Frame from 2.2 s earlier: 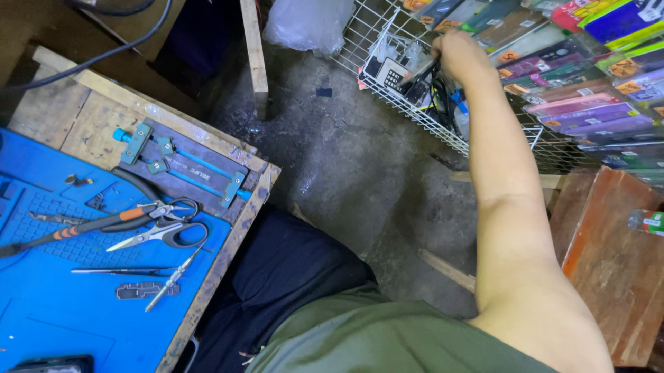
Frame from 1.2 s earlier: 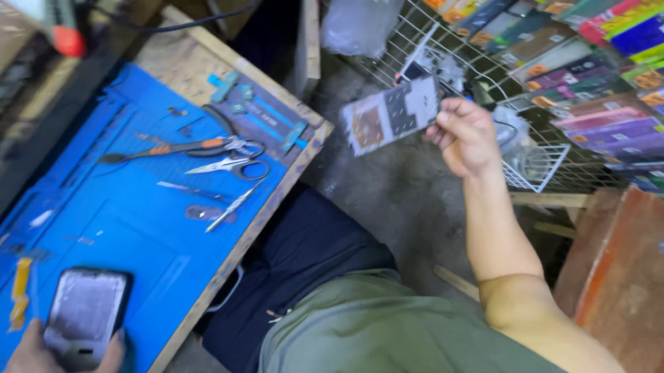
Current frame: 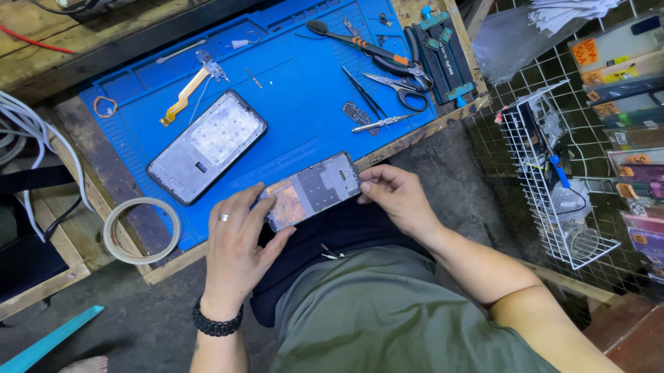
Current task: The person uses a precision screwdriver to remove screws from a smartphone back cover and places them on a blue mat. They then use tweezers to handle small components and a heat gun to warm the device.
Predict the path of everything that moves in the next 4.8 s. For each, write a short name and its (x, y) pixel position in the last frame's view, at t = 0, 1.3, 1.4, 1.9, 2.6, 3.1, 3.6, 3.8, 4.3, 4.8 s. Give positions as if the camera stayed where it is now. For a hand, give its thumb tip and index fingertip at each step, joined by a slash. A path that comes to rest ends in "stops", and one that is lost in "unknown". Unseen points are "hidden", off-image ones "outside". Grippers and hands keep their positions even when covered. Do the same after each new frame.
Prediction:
phone screen assembly with copper patch: (311, 191) (311, 192) (310, 191) (312, 189) (315, 190) (355, 197) (362, 190) (357, 189) (340, 193) (333, 186)
left hand: (291, 231)/(270, 199) (291, 229)/(265, 199) (291, 229)/(267, 200) (292, 230)/(274, 202) (295, 231)/(277, 206) (335, 236)/(316, 215) (343, 233)/(326, 214) (338, 231)/(320, 218) (331, 229)/(309, 217) (317, 222)/(297, 197)
right hand: (365, 184)/(360, 176) (324, 242)/(321, 234) (351, 223)/(350, 215) (427, 158)/(429, 153) (349, 158)/(358, 157) (394, 159)/(397, 159) (400, 152)/(403, 157) (399, 155)/(400, 158) (415, 150)/(414, 152) (445, 165)/(451, 156)

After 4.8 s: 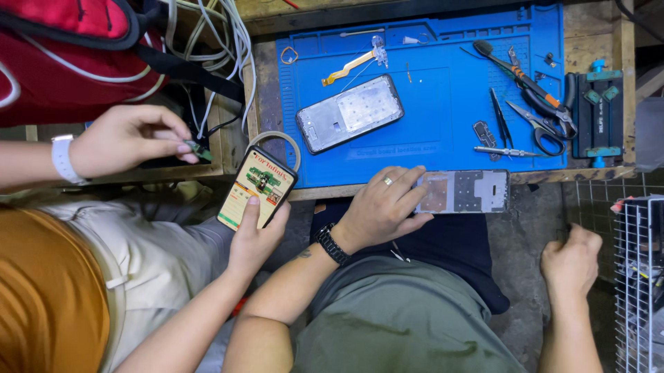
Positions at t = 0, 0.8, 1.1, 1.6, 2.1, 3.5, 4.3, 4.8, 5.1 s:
phone screen assembly with copper patch: (461, 192) (463, 184) (465, 177) (460, 165) (454, 163) (463, 163) stops
smartphone with lit screen: (257, 191) (257, 191) (257, 191) (257, 191) (257, 191) (252, 194) (361, 130) (356, 103) (356, 108)
left hand: (426, 218)/(422, 187) (427, 212)/(422, 183) (427, 211)/(420, 181) (410, 205)/(399, 170) (280, 186)/(288, 179) (294, 198)/(284, 187) (298, 158)/(342, 143) (313, 132)/(354, 116) (315, 137)/(351, 120)
right hand: (558, 236)/(568, 231) (509, 200)/(517, 183) (514, 187)/(522, 170) (511, 174)/(516, 158) (502, 169)/(508, 155) (307, 158)/(293, 151) (398, 75)/(382, 70) (390, 146)/(380, 122) (374, 149)/(361, 121)

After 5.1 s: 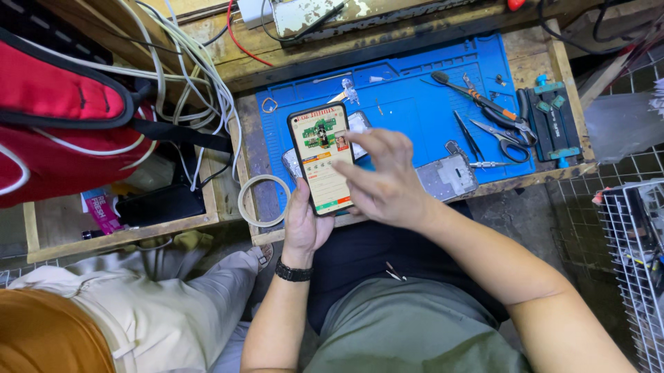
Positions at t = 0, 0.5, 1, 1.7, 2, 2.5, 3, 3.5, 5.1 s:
left hand: (297, 180)/(328, 160) (295, 176)/(329, 153) (294, 177)/(329, 154) (294, 178)/(335, 157) (293, 178)/(327, 152) (293, 180)/(320, 159) (295, 182)/(325, 165) (294, 177)/(332, 164) (311, 238)/(310, 212)
right hand: (352, 184)/(335, 162) (360, 205)/(348, 185) (355, 208)/(348, 184) (350, 224)/(336, 194) (354, 213)/(343, 182) (355, 204)/(345, 172) (368, 210)/(353, 185) (380, 212)/(364, 187) (387, 208)/(377, 188)

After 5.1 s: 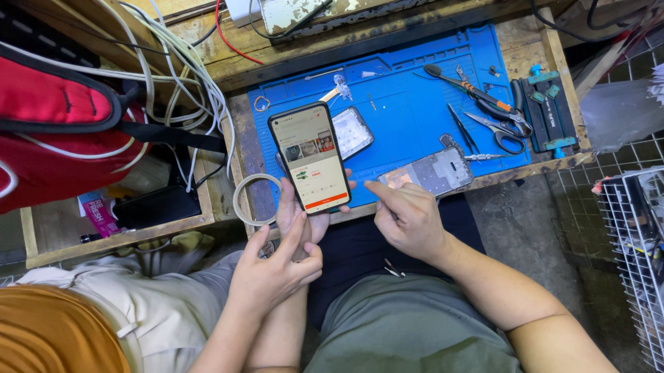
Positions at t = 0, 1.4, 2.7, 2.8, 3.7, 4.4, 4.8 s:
smartphone with lit screen: (309, 157) (303, 160) (305, 164) (306, 164) (286, 160) hidden hidden
left hand: (306, 238)/(305, 212) (274, 179)/(320, 161) (275, 180)/(322, 168) (276, 181)/(326, 171) (317, 215)/(334, 188) (337, 192)/(337, 175) (351, 188)/(348, 171)
right hand: (380, 204)/(369, 185) (378, 211)/(366, 192) (381, 212)/(370, 192) (380, 212)/(369, 192) (383, 210)/(372, 191) (369, 7)/outside outside

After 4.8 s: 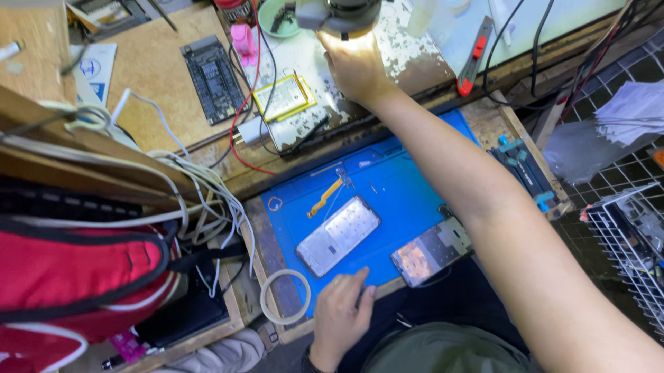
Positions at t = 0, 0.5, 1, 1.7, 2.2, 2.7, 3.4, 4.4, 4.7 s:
tiny square metal component: hidden hidden hidden hidden hidden hidden (342, 246) (340, 279) (333, 279)
left hand: (372, 288)/(366, 271) (370, 287)/(366, 271) (368, 287)/(364, 271) (370, 285)/(366, 267) (369, 283)/(365, 266) (372, 283)/(367, 269) (334, 289)/(327, 276) (335, 288)/(331, 280) (329, 288)/(325, 277)
right hand: (329, 53)/(322, 38) (329, 35)/(322, 25) (329, 32)/(323, 23) (315, 25)/(310, 18) (329, 44)/(325, 36) (322, 80)/(324, 81) (339, 237)/(334, 240) (349, 274)/(340, 271) (336, 273)/(331, 273)

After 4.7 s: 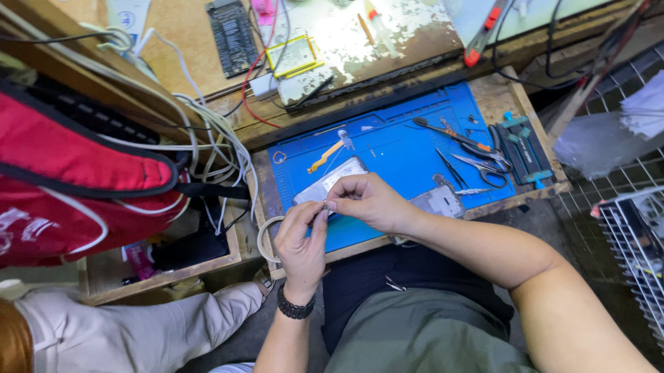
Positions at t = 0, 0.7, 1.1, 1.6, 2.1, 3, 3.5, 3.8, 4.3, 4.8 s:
small green circuit board: hidden hidden hidden hidden outside (213, 279) (306, 211) (329, 114) (342, 78) hidden
tiny square metal component: (328, 209) (263, 245) (226, 266) (190, 289) (160, 310) (178, 298) (178, 291) hidden hidden hidden
left hand: (322, 215)/(320, 204) (191, 248)/(236, 187) (160, 270)/(200, 206) (119, 309)/(149, 236) (91, 338)/(113, 270) (275, 314)/(265, 307) (237, 328)/(236, 315) (194, 320)/(192, 306) (114, 309)/(137, 245) (357, 298)/(341, 277)
right hand: (332, 205)/(328, 206) (260, 254)/(262, 244) (250, 265)/(248, 264) (232, 298)/(236, 303) (261, 301)/(260, 303) (243, 281)/(234, 279) (312, 193)/(303, 191) (345, 85)/(339, 80) (346, 71)/(347, 59) (360, 54)/(353, 43)

